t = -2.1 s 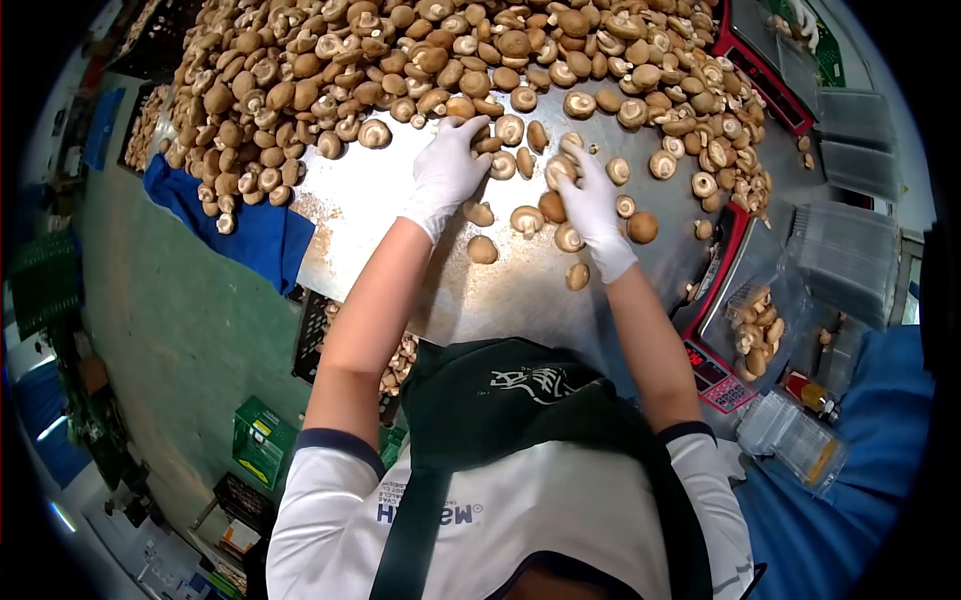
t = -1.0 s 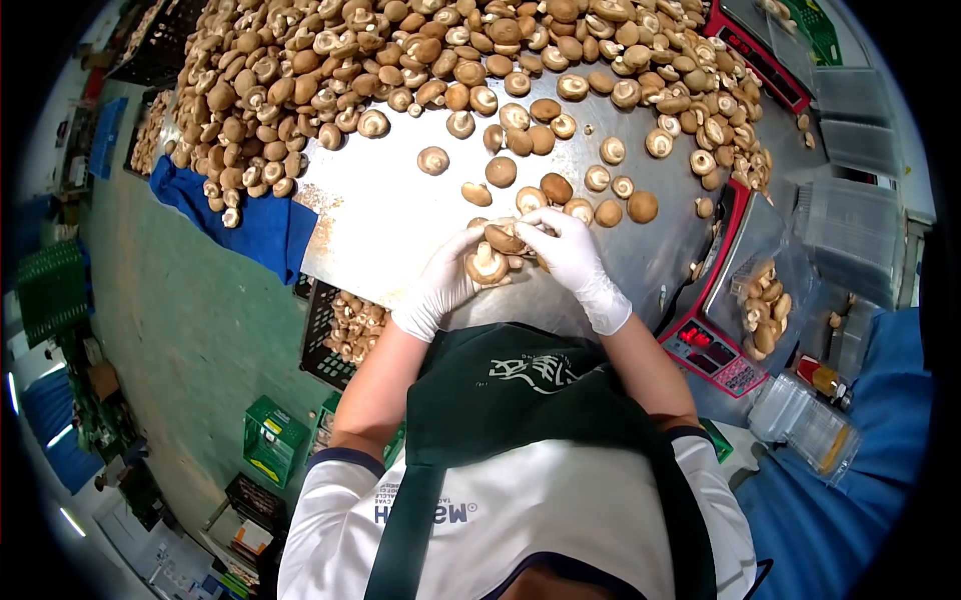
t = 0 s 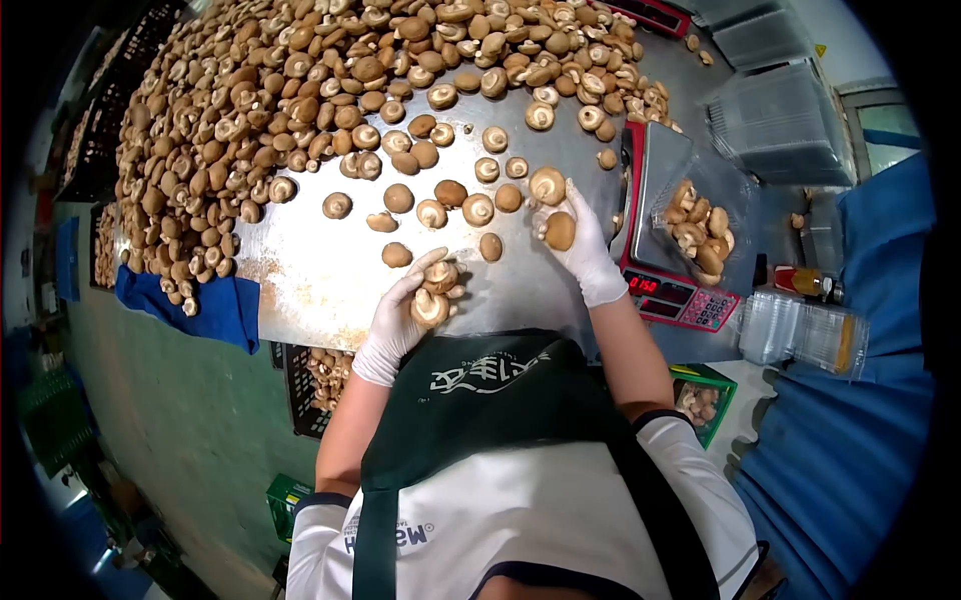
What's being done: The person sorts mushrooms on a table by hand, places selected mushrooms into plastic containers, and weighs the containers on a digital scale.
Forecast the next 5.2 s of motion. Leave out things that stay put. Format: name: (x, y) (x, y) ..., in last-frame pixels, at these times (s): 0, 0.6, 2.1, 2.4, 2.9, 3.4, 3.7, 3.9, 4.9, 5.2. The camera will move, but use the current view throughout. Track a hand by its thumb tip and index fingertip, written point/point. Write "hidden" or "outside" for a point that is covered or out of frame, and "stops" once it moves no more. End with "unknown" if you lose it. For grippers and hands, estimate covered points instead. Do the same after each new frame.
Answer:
handful of brown mushrooms: (434, 294) (489, 287) (566, 270) (556, 272) (337, 347) hidden hidden hidden hidden hidden
round brown mushroom: (560, 231) (547, 287) (729, 264) (752, 274) (514, 279) (520, 272) (520, 272) (520, 272) (510, 290) (516, 301)
round brown mushroom: (548, 186) (541, 242) hidden hidden hidden (555, 283) (558, 285) (555, 278) (717, 234) (717, 234)
left hand: (418, 273)/(447, 252) (466, 271)/(496, 230) (556, 282)/(580, 252) (559, 286)/(576, 237) (319, 332)/(330, 322) (287, 356)/(261, 356) (433, 311)/(412, 270) (500, 307)/(500, 255) (514, 308)/(518, 279) (515, 317)/(518, 293)
right hand: (571, 181)/(538, 186) (565, 242)/(531, 222) (730, 285)/(756, 266) (747, 288)/(768, 270) (522, 300)/(505, 266) (580, 296)/(596, 259) (550, 295)/(568, 252) (549, 289)/(565, 251) (606, 302)/(618, 269) (527, 331)/(528, 287)

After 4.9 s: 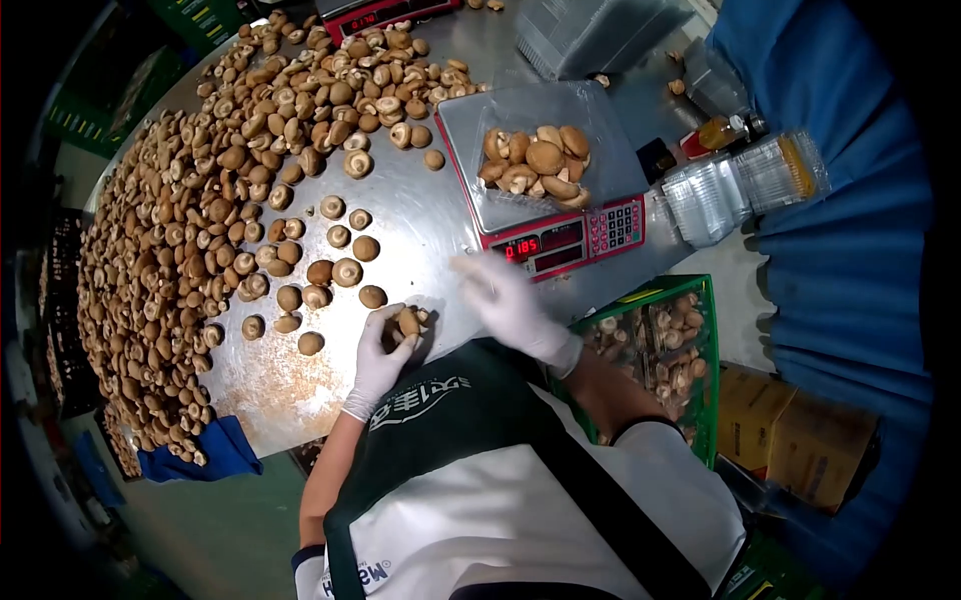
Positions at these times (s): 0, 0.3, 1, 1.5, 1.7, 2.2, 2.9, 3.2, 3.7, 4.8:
clear plastic clamshell container: (536, 157) (536, 157) (536, 157) (536, 157) (536, 157) (536, 157) (538, 164) (540, 168) (540, 172) (681, 429)
round brown mushroom: (407, 322) (410, 330) (415, 324) (421, 280) (415, 277) (424, 282) stops
left hand: (411, 338)/(402, 311) (412, 345)/(407, 323) (416, 338)/(390, 314) (416, 317)/(390, 279) (409, 299)/(388, 259) (433, 110)/(435, 110) (478, 189)/(476, 184) (479, 205)/(479, 198) (405, 110)/(394, 91) (459, 350)/(468, 316)
right hand: (467, 291)/(456, 256) (423, 352)/(400, 315) (429, 332)/(406, 291) (427, 294)/(420, 261) (428, 287)/(427, 252) (556, 284)/(544, 265) (603, 207)/(599, 192) (606, 195)/(606, 174) (659, 257)/(656, 247) (680, 421)/(686, 435)

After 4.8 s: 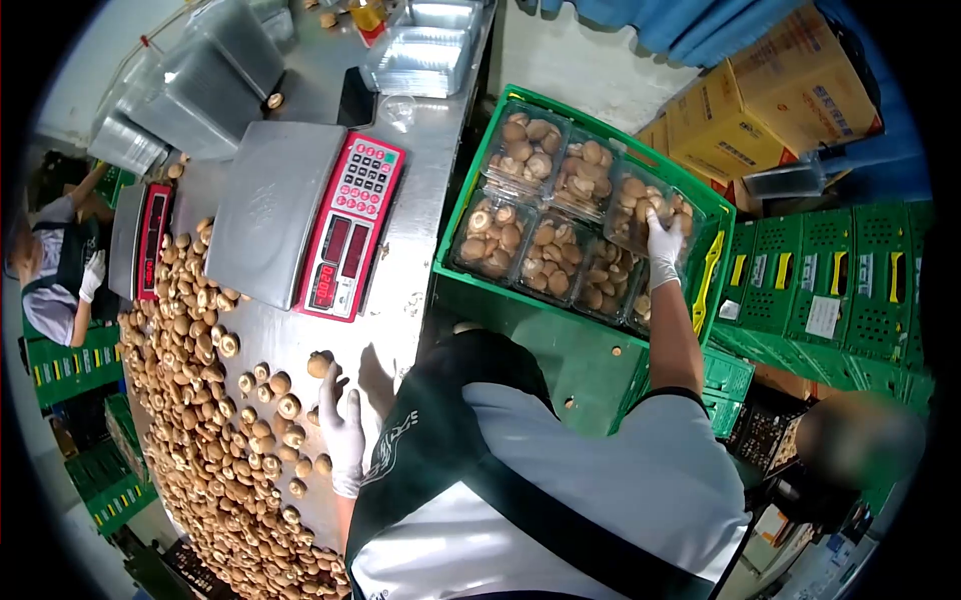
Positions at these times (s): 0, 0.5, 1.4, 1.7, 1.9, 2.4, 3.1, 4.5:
clear plastic clamshell container: hidden hidden (157, 116) (250, 221) (248, 228) stops
round brown mushroom: (320, 364) (320, 364) (320, 364) (320, 364) (320, 364) (346, 451) hidden hidden
handful of brown mushrooms: hidden hidden hidden hidden hidden hidden (321, 461) (329, 503)
left hand: (353, 393)/(335, 366) (333, 434)/(318, 420) (325, 463)/(316, 456) (323, 444)/(312, 439) (333, 438)/(321, 431) (315, 462)/(318, 454) (295, 477)/(290, 464) (320, 508)/(303, 518)
right hand: (648, 208)/(673, 209) (222, 95)/(216, 80) (145, 131)/(149, 120) (287, 255)/(266, 256) (301, 374)/(276, 376) (288, 434)/(264, 430) (256, 453)/(246, 457) (257, 453)/(250, 453)

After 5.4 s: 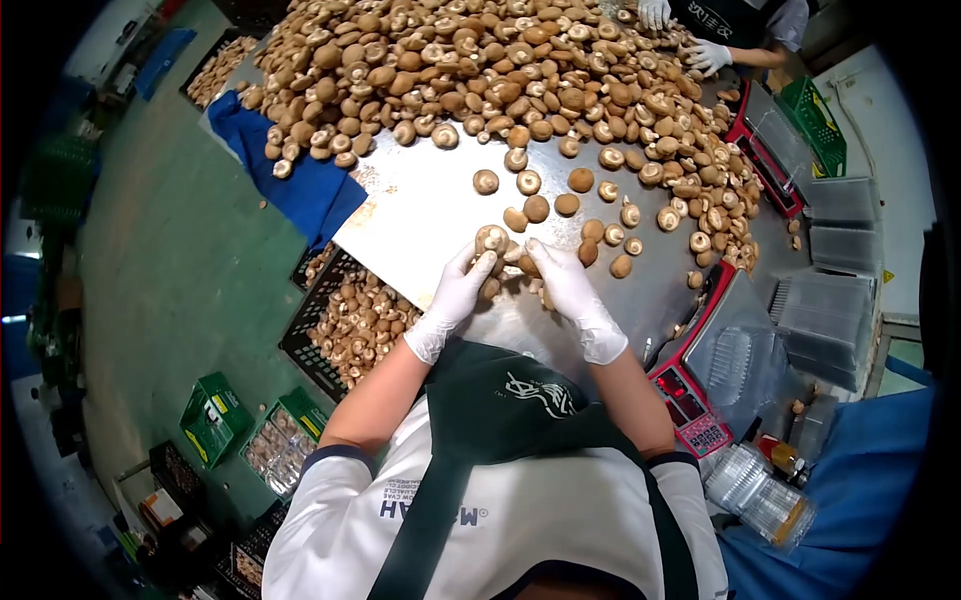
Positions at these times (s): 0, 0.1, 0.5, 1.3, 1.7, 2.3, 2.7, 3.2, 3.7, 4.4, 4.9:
handful of brown mushrooms: (491, 258) (487, 265) (502, 278) (751, 379) (735, 361) stops
small handful of brown mushrooms: (530, 267) (534, 269) (540, 277) (747, 402) (743, 376) (731, 390) stops
handful of brown mushrooms: hidden hidden hidden hidden hidden hidden (529, 126) (561, 182) (469, 216) (483, 246) (566, 277)
left hand: (494, 255)/(501, 242) (484, 261)/(496, 249) (500, 299)/(503, 275) (758, 393)/(773, 367) (645, 277)/(663, 247) (509, 149)/(481, 115) (545, 143)/(524, 112) (574, 196)/(564, 168) (460, 196)/(474, 197) (472, 222)/(488, 217) (568, 285)/(574, 254)
right hand: (526, 243)/(510, 256) (530, 253)/(513, 260) (512, 301)/(512, 267) (748, 393)/(764, 381) (765, 365)/(771, 345) (651, 156)/(668, 149) (561, 102)/(571, 83) (609, 191)/(612, 171) (644, 236)/(674, 203) (641, 262)/(640, 242) (616, 271)/(609, 254)

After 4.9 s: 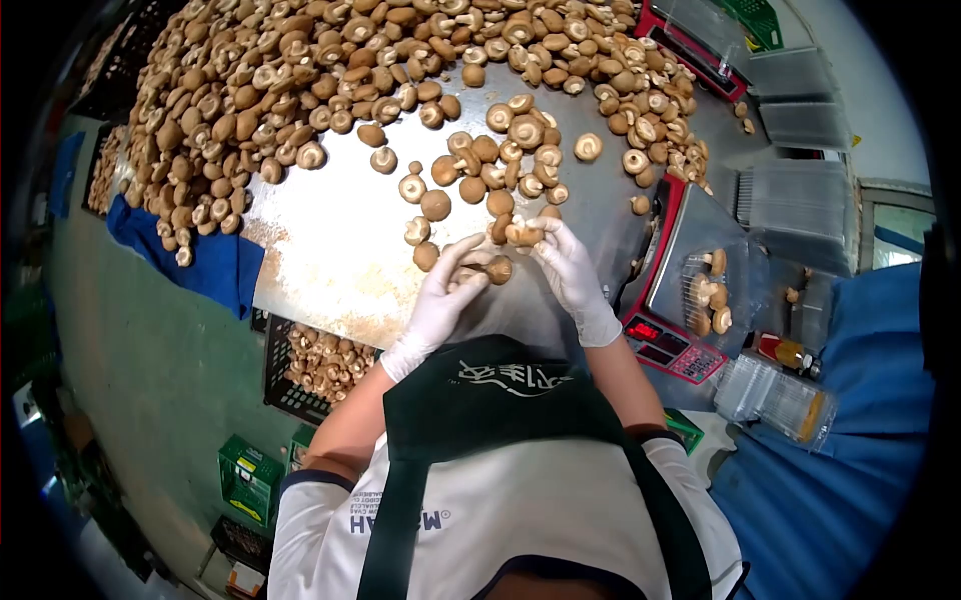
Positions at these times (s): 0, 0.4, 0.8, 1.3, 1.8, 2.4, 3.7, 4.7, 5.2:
handful of brown mushrooms: (478, 270) (303, 303) hidden hidden hidden hidden hidden hidden hidden
handful of brown mushrooms: hidden hidden hidden (461, 266) (423, 297) (418, 335) (426, 324) (443, 315) (448, 322)
brown mushroom with white stem: hidden hidden hidden hidden hidden hidden (481, 247) (561, 237) (541, 251)
left hand: (481, 279)/(479, 239) (316, 300)/(303, 288) (247, 338)/(233, 338) (444, 220)/(469, 210) (406, 274)/(429, 258) (402, 313)/(436, 304) (413, 306)/(441, 292) (426, 296)/(455, 284) (438, 304)/(460, 292)
right hand: (534, 243)/(521, 225) (493, 275)/(487, 233) (559, 206)/(557, 179) (487, 205)/(473, 175) (449, 177)/(436, 153) (433, 229)/(424, 203) (493, 255)/(474, 226) (559, 254)/(573, 227) (540, 273)/(564, 242)

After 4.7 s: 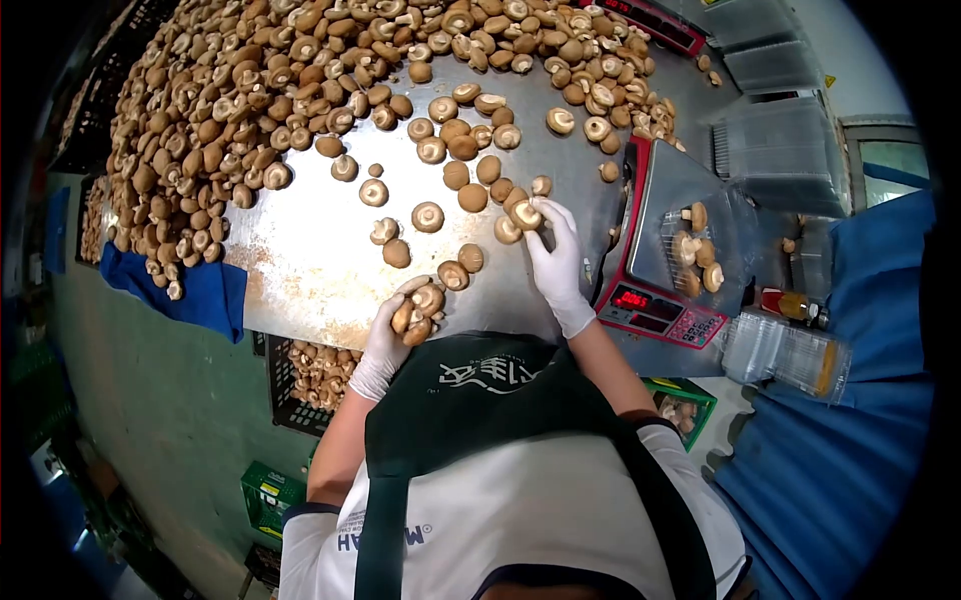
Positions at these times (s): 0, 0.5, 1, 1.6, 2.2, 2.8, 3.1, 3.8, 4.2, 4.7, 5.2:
handful of brown mushrooms: (419, 310) (424, 316) (299, 363) (314, 337) (392, 285) stops
brown mushroom with white stem: (527, 214) (507, 230) (449, 274) (458, 266) stops
brown mushroom with white stem: hidden hidden hidden hidden (447, 173) (454, 169) (475, 180) (564, 258) (454, 285) stops
left hand: (399, 293)/(428, 278) (411, 300)/(433, 285) (282, 355)/(297, 345) (296, 329)/(298, 312) (409, 289)/(391, 259) (418, 296)/(398, 263) stops
right hand: (527, 232)/(536, 202) (508, 253)/(526, 218) (422, 305)/(399, 265) (503, 215)/(499, 204) (464, 199)/(459, 163) (458, 165)/(460, 156) (495, 157)/(482, 182) (581, 216)/(561, 215) (498, 184)/(496, 163) (427, 138)/(421, 126) (350, 115)/(335, 85)

